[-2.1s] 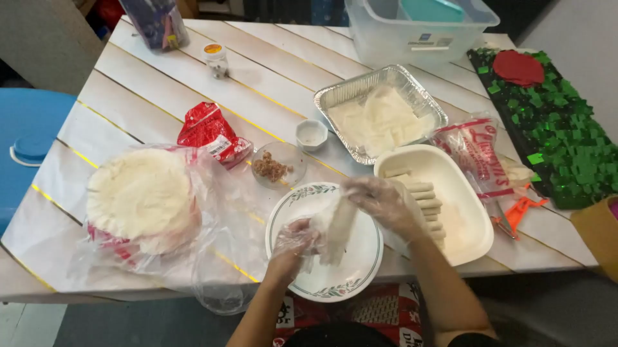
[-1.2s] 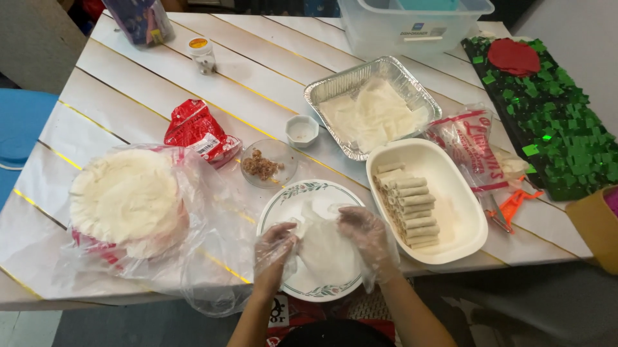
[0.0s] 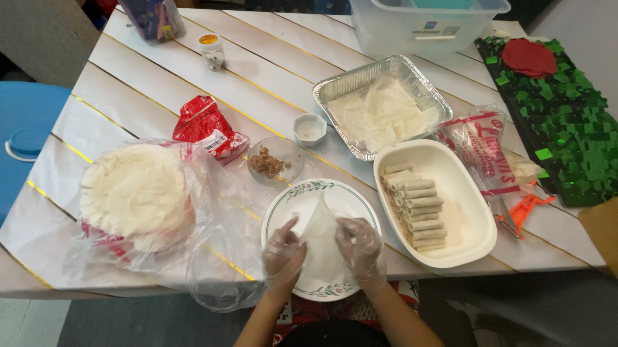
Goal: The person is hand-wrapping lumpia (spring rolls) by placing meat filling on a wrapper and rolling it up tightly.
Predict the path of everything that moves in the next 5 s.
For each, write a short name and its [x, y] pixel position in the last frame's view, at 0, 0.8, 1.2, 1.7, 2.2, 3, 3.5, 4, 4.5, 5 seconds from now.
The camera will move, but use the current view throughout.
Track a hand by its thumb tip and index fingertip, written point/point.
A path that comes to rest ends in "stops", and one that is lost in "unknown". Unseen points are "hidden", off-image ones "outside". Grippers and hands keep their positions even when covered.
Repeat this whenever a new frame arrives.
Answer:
thin white lumpia wrapper: [322, 243] [314, 245] [310, 243] [311, 237] [322, 253] [316, 247] [317, 250] [316, 245] [317, 241] [315, 232]
left hand: [309, 243]/[296, 220] [292, 230]/[277, 225] [278, 224]/[275, 231] [287, 219]/[277, 209] [298, 261]/[302, 253] [296, 226]/[284, 221] [298, 229]/[293, 225] [291, 217]/[280, 216] [302, 218]/[293, 209] [287, 204]/[279, 204]
right hand: [337, 226]/[339, 218] [337, 221]/[339, 211] [329, 215]/[331, 206] [324, 207]/[322, 196] [364, 258]/[353, 254] [332, 216]/[328, 205] [327, 229]/[323, 222] [339, 209]/[334, 201] [327, 207]/[327, 204] [331, 196]/[331, 193]

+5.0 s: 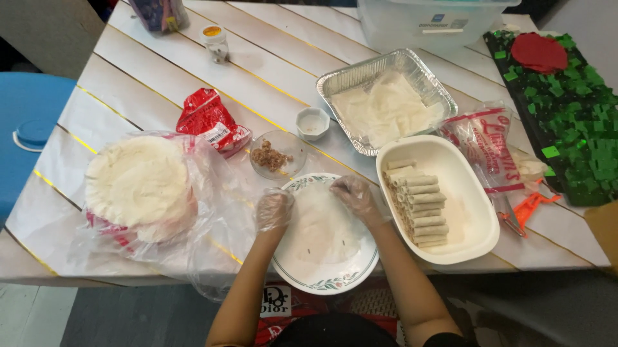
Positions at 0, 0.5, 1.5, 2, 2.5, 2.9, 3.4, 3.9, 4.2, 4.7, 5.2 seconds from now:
small log of meat filling: hidden hidden hidden hidden hidden hidden [274, 144] [323, 216] [315, 225] [322, 227] [324, 227]
left hand: [288, 197]/[280, 196] [284, 196]/[280, 186] [266, 192]/[266, 186] [263, 191]/[263, 185] [266, 191]/[265, 187] [265, 191]/[266, 187] [265, 190]/[266, 186] [274, 209]/[274, 200] [301, 230]/[302, 219] [317, 234]/[311, 226] [318, 235]/[314, 218]
right hand: [332, 189]/[332, 186] [309, 160]/[313, 148] [275, 151]/[275, 148] [276, 153]/[280, 154] [276, 153]/[272, 149] [277, 148]/[276, 142] [270, 153]/[269, 138] [320, 225]/[316, 215] [314, 237]/[311, 228] [325, 231]/[320, 228] [330, 229]/[328, 221]

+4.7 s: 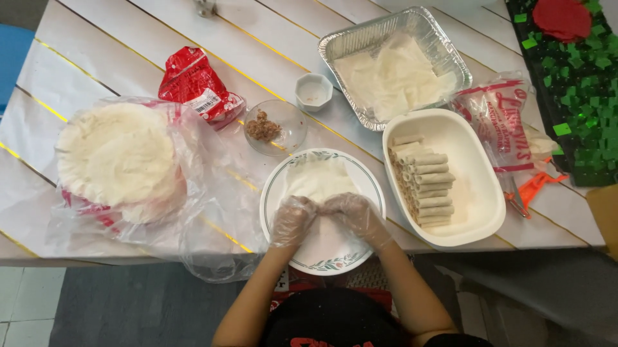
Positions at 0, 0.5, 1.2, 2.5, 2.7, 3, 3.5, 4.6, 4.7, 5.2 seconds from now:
thin white lumpia wrapper: [319, 189] [319, 189] [320, 195] [339, 199] [323, 191] [322, 192] [314, 199] stops
left hand: [313, 213]/[307, 204] [315, 217]/[311, 199] [292, 225]/[296, 225] [314, 226]/[311, 225] [303, 220]/[294, 223] [300, 222]/[295, 235] [291, 243]/[281, 240] [323, 212]/[318, 208] stops
right hand: [324, 215]/[319, 212] [329, 213]/[327, 204] [333, 236]/[340, 233] [350, 234]/[349, 231] [338, 230]/[335, 220] [361, 230]/[341, 229] [347, 212]/[343, 202] [334, 218]/[330, 209] [335, 216]/[332, 205] [334, 219]/[332, 210]

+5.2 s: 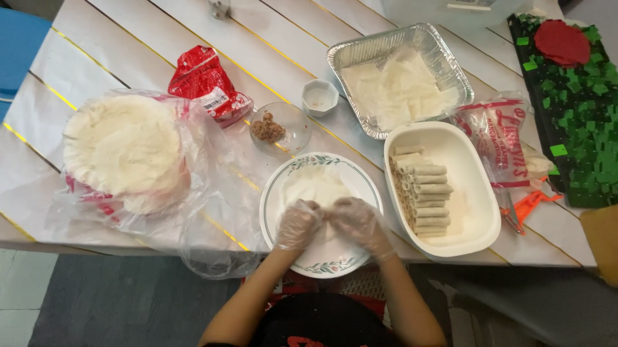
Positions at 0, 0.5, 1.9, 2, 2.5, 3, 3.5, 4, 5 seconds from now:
left hand: [325, 216]/[320, 212] [276, 187]/[272, 175] [273, 190]/[281, 184] stops
right hand: [333, 223]/[331, 214] [290, 135]/[287, 130] [278, 120]/[278, 119] [278, 117]/[279, 114] [273, 127]/[272, 124] [272, 120]/[274, 116] [270, 125]/[274, 123] [273, 123]/[278, 121] [280, 133]/[276, 127]

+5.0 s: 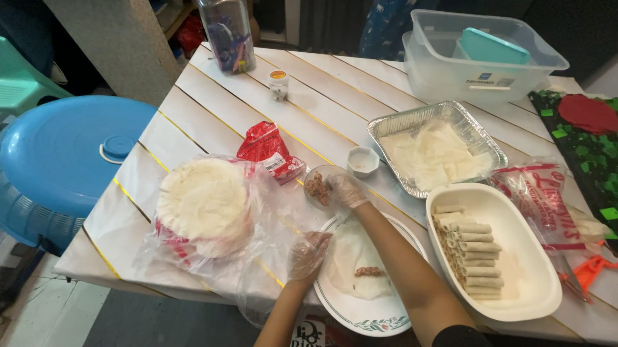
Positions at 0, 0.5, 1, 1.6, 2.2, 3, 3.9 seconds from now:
right hand: [329, 191]/[325, 186] [330, 185]/[326, 182] [328, 182]/[326, 184] [325, 184]/[327, 180] [322, 189]/[326, 184] [333, 194]/[338, 192] [363, 240]/[364, 233]

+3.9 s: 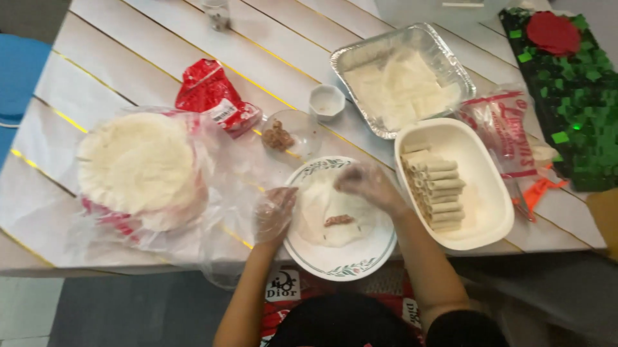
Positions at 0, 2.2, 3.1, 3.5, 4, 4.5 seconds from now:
left hand: [291, 198]/[295, 191] [306, 221]/[301, 210] [345, 223]/[343, 218] [339, 222]/[332, 218] [335, 217]/[330, 207] [350, 219]/[335, 214]
right hand: [333, 189]/[334, 182] [296, 126]/[291, 116] [350, 221]/[345, 210] [348, 224]/[343, 219] [370, 216]/[367, 207] [348, 222]/[350, 218]

